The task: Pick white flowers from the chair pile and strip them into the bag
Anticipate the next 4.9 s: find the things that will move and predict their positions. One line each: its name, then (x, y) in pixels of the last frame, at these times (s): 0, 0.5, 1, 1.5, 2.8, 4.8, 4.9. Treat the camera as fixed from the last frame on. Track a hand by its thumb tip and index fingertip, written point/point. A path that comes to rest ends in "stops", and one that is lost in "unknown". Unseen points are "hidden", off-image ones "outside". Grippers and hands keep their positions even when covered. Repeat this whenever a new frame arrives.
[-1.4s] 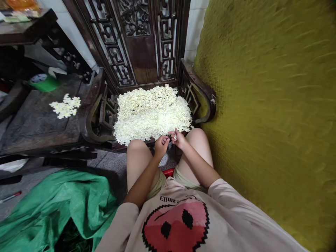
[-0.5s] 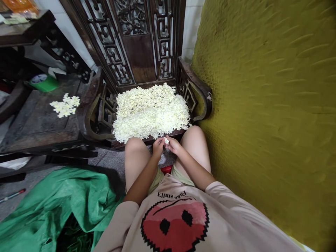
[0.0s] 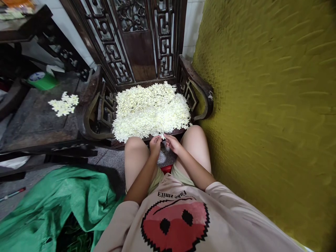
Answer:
left hand: (162, 137)/(161, 137) (163, 136)/(163, 138) (163, 136)/(161, 142) (159, 134)/(159, 140) (142, 119)/(144, 125) (151, 132)/(151, 135) (155, 132)/(155, 135)

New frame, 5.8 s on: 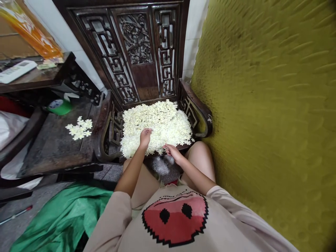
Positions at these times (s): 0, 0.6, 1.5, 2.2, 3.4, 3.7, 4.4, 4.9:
small white flower: (163, 148) (164, 146) (166, 144) (166, 144) (158, 145) (153, 146) stops
left hand: (152, 128)/(151, 130) (148, 131)/(146, 127) (166, 143)/(167, 142) (164, 142)/(165, 144) (156, 145)/(158, 149) (151, 145)/(153, 148) (151, 150)/(152, 149) (150, 149)/(152, 150)
right hand: (165, 142)/(163, 147) (157, 141)/(156, 144) (173, 137)/(163, 135) (167, 146)/(166, 145) (160, 146)/(159, 146) (154, 148)/(154, 146) (152, 149)/(151, 148) (152, 146)/(152, 146)

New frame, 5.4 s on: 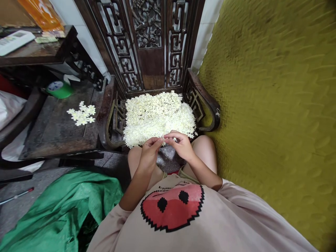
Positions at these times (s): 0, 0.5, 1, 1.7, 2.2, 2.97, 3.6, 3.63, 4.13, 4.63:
small white flower: (163, 141) (171, 135) (173, 136) (171, 132) (171, 136) (173, 138) (174, 136) (174, 136) (177, 134) (176, 139)
left hand: (163, 140)/(160, 142) (153, 136)/(151, 141) (151, 123)/(150, 124) (171, 131)/(171, 132) (170, 134)/(170, 135) (171, 135)/(170, 137) (173, 135)/(167, 140) (173, 136)/(167, 140) (170, 134)/(164, 139) (167, 135)/(163, 135)
right hand: (164, 139)/(162, 139) (171, 133)/(170, 135) (173, 133)/(172, 135) (173, 131)/(172, 133) (171, 132)/(170, 133) (173, 134)/(170, 134) (174, 135)/(173, 135) (174, 135)/(173, 135) (177, 134)/(177, 134) (177, 136)/(177, 136)

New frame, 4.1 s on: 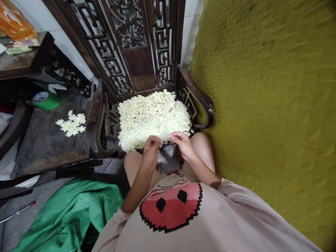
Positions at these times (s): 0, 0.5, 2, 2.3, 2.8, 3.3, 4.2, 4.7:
small white flower: (169, 137) (168, 142) (166, 141) (159, 121) hidden hidden hidden hidden
small bunch of white flowers: hidden hidden hidden hidden (191, 131) (191, 131) (186, 126) (186, 127)
left hand: (161, 139)/(156, 143) (159, 139)/(155, 139) (156, 145)/(156, 144) (164, 155)/(164, 156) (168, 155)/(168, 156) (166, 158)/(166, 159) stops
right hand: (169, 137)/(169, 137) (169, 139)/(170, 139) (166, 138)/(166, 140) (159, 120)/(158, 121) (182, 141)/(182, 137) (182, 135)/(186, 130) (183, 125)/(188, 124) (186, 126)/(185, 129)

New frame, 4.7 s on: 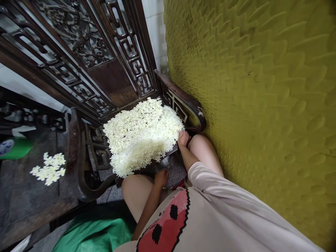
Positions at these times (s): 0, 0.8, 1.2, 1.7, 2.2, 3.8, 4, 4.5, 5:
small bunch of white flowers: (181, 132) (173, 153) (178, 169) (177, 176) (177, 182) (180, 183) (181, 173) (179, 177) (179, 175)
left hand: (168, 172)/(168, 173) (167, 165)/(165, 160) (179, 175)/(178, 174) (177, 177)/(177, 174) (174, 180)/(178, 172) (170, 177)/(170, 176) (165, 178)/(167, 177) (170, 176)/(171, 177) (172, 176)/(171, 178)
right hand: (181, 131)/(181, 133) (172, 143)/(172, 148) (173, 161)/(172, 166) (170, 168)/(173, 172) (168, 175)/(174, 180) (175, 174)/(173, 177) (175, 173)/(175, 172) (173, 177)/(172, 177) (173, 176)/(172, 176)

